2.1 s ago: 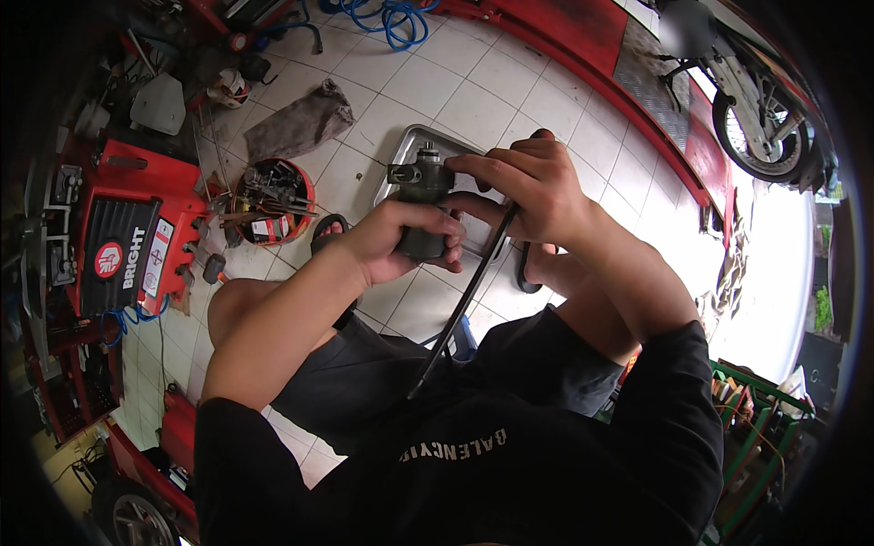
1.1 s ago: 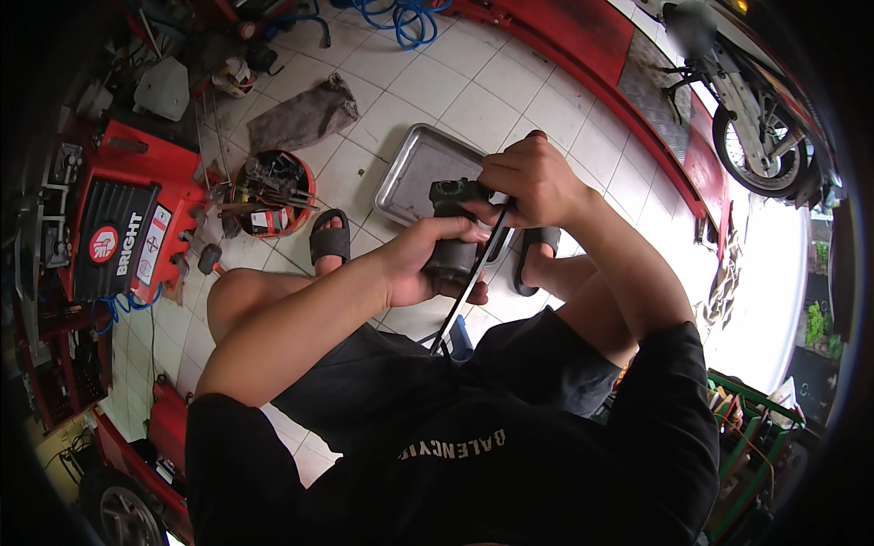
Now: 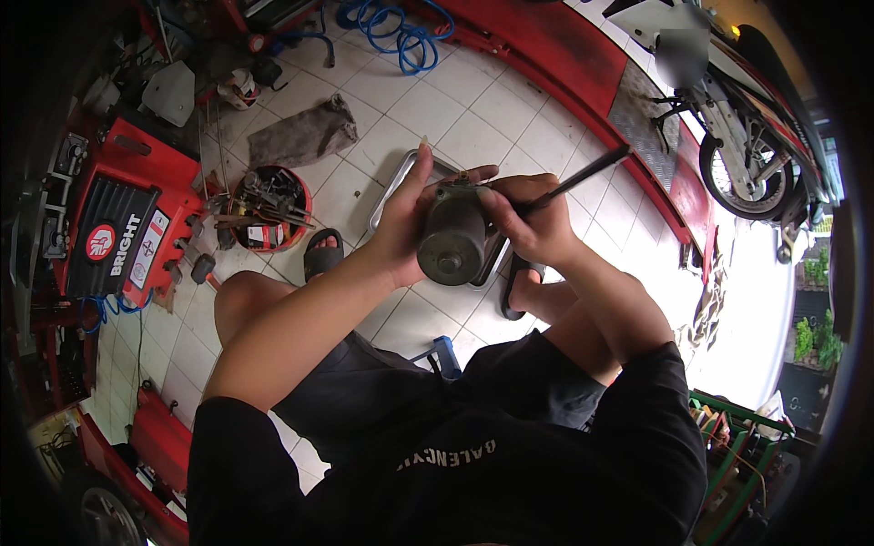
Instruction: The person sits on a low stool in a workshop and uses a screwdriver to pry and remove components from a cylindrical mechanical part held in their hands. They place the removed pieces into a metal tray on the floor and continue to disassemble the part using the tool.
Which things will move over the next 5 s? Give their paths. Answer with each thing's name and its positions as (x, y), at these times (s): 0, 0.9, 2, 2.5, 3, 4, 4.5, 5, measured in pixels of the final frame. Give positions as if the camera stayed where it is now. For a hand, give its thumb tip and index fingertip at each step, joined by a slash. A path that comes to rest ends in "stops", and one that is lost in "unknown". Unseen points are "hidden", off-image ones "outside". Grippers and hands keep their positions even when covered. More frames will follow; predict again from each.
cylindrical metal starter motor: (455, 235) (343, 152) (338, 147) (404, 204) (430, 214) (432, 226) (436, 224) (439, 230)
long red-handled screwdriver: (539, 202) (480, 223) (477, 164) (532, 176) (530, 182) (507, 193) (512, 193) (495, 216)
small metal screw: hidden hidden hidden (471, 180) (461, 210) hidden hidden hidden
left hand: (414, 144)/(491, 175) (310, 135)/(358, 133) (305, 99)/(380, 113) (374, 131)/(443, 172) (399, 130)/(463, 176) (425, 154)/(470, 217) (425, 150)/(476, 213) (434, 151)/(483, 218)
right hand: (483, 199)/(480, 207) (452, 212)/(465, 223) (451, 179)/(456, 182) (482, 177)/(466, 175) (468, 212)/(467, 198) (475, 240)/(473, 219) (483, 239)/(485, 219) (488, 243)/(487, 219)

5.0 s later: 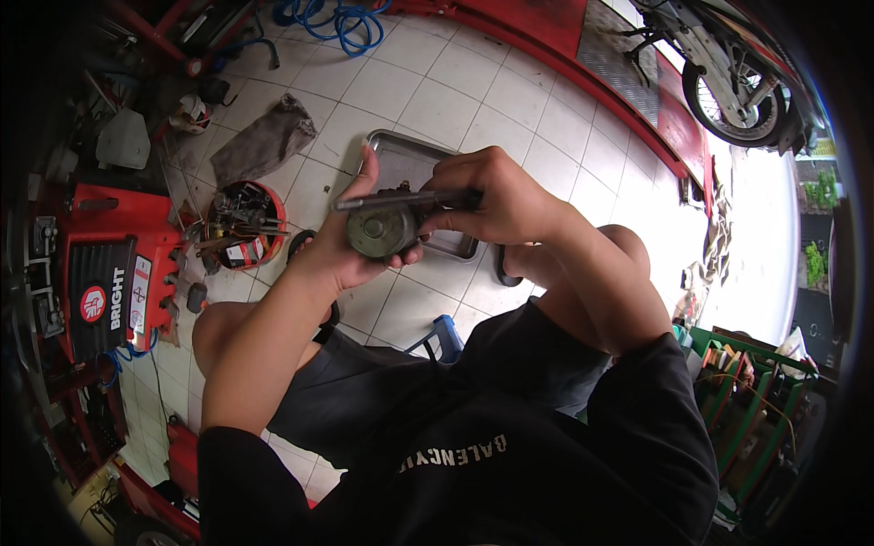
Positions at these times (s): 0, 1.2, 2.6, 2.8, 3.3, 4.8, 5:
cylindrical metal starter motor: (382, 227) (354, 226) (367, 209) (368, 216) (364, 208) (385, 229) (388, 229)
long red-handled screwdriver: (437, 199) (397, 185) (533, 100) (541, 111) (541, 125) (469, 174) (464, 161)
left hand: (359, 145)/(429, 202) (345, 151)/(406, 200) (316, 137)/(396, 182) (317, 142)/(399, 184) (352, 166)/(396, 184) (381, 194)/(413, 213) (387, 195)/(419, 215)
right hand: (435, 230)/(429, 205) (419, 241)/(407, 193) (527, 107)/(506, 100) (535, 111)/(510, 99) (507, 137)/(495, 124) (442, 213)/(440, 177) (438, 206)/(430, 162)

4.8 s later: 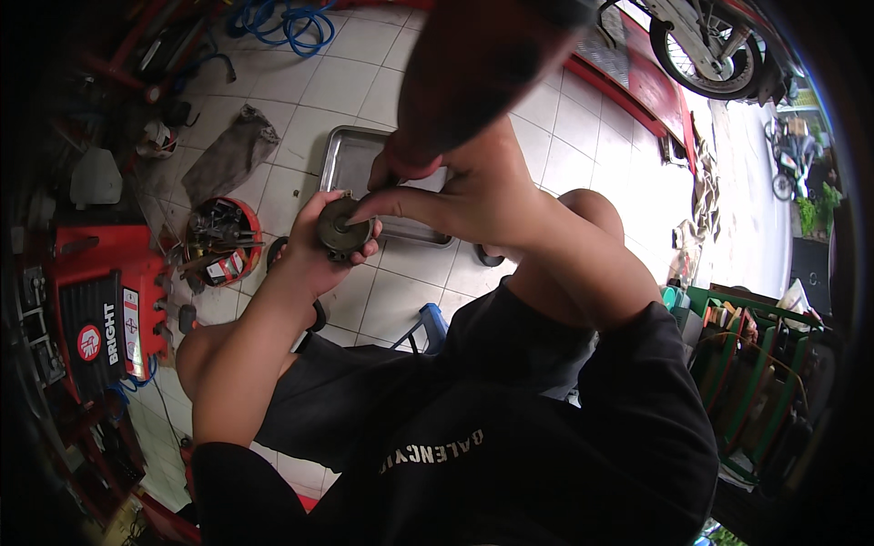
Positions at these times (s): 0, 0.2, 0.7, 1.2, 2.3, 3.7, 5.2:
cylindrical metal starter motor: (345, 227) (349, 225) (353, 227) (354, 232) (358, 237) (355, 248) (362, 232)
long red-handled screwdriver: (407, 157) (398, 144) (390, 136) (396, 164) (367, 190) (427, 215) (445, 250)
left hand: (337, 190)/(372, 206) (343, 191)/(380, 207) (351, 192)/(392, 213) (351, 197)/(384, 219) (352, 197)/(384, 212) (352, 202)/(381, 223) (343, 185)/(382, 199)
right hand: (383, 205)/(374, 166) (376, 198)/(360, 152) (382, 201)/(368, 167) (387, 214)/(357, 189) (393, 232)/(373, 204) (408, 246)/(374, 238) (406, 257)/(390, 258)

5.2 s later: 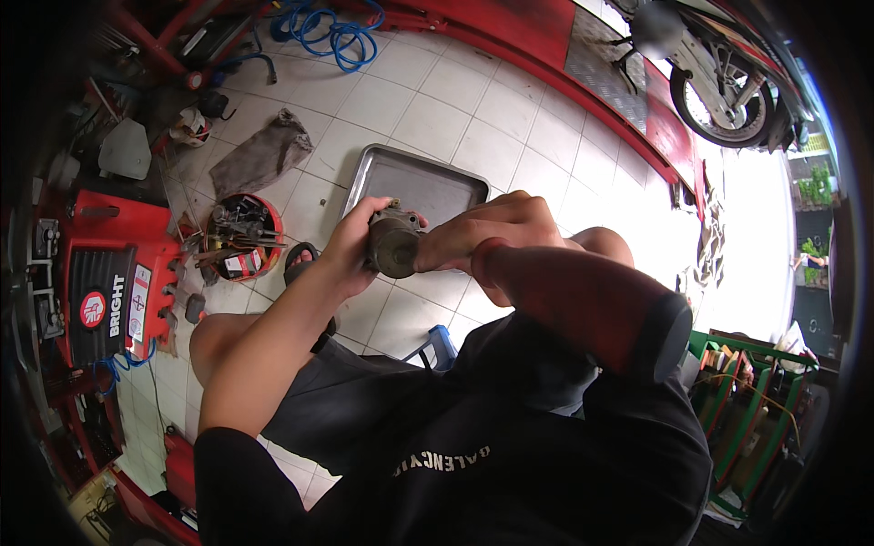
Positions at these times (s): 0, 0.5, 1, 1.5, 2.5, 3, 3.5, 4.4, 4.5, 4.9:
cylindrical metal starter motor: (395, 243) (293, 168) (237, 161) (228, 203) (386, 248) (407, 255) (409, 251) (395, 270) stops
long red-handled screwdriver: (485, 259) (511, 161) (415, 230) (401, 226) (442, 171) (411, 200) (403, 185) (404, 199) (399, 197) (398, 206)
small metal screw: hidden hidden hidden hidden (398, 175) (378, 224) (375, 219) (391, 228) (386, 230) hidden
left hand: (382, 197)/(417, 215) (274, 142)/(323, 139) (213, 152)/(263, 141) (204, 189)/(244, 169) (325, 160)/(393, 180) (364, 168)/(411, 193) (375, 169)/(421, 197) (386, 180)/(433, 206) (385, 177)/(436, 210) (392, 184)/(437, 215)
right hand: (449, 263)/(437, 260) (462, 170)/(458, 147) (411, 236)/(414, 230) (385, 229)/(380, 228) (394, 183)/(394, 162) (386, 226)/(391, 193) (383, 224)/(392, 198) (396, 237)/(380, 220) stops

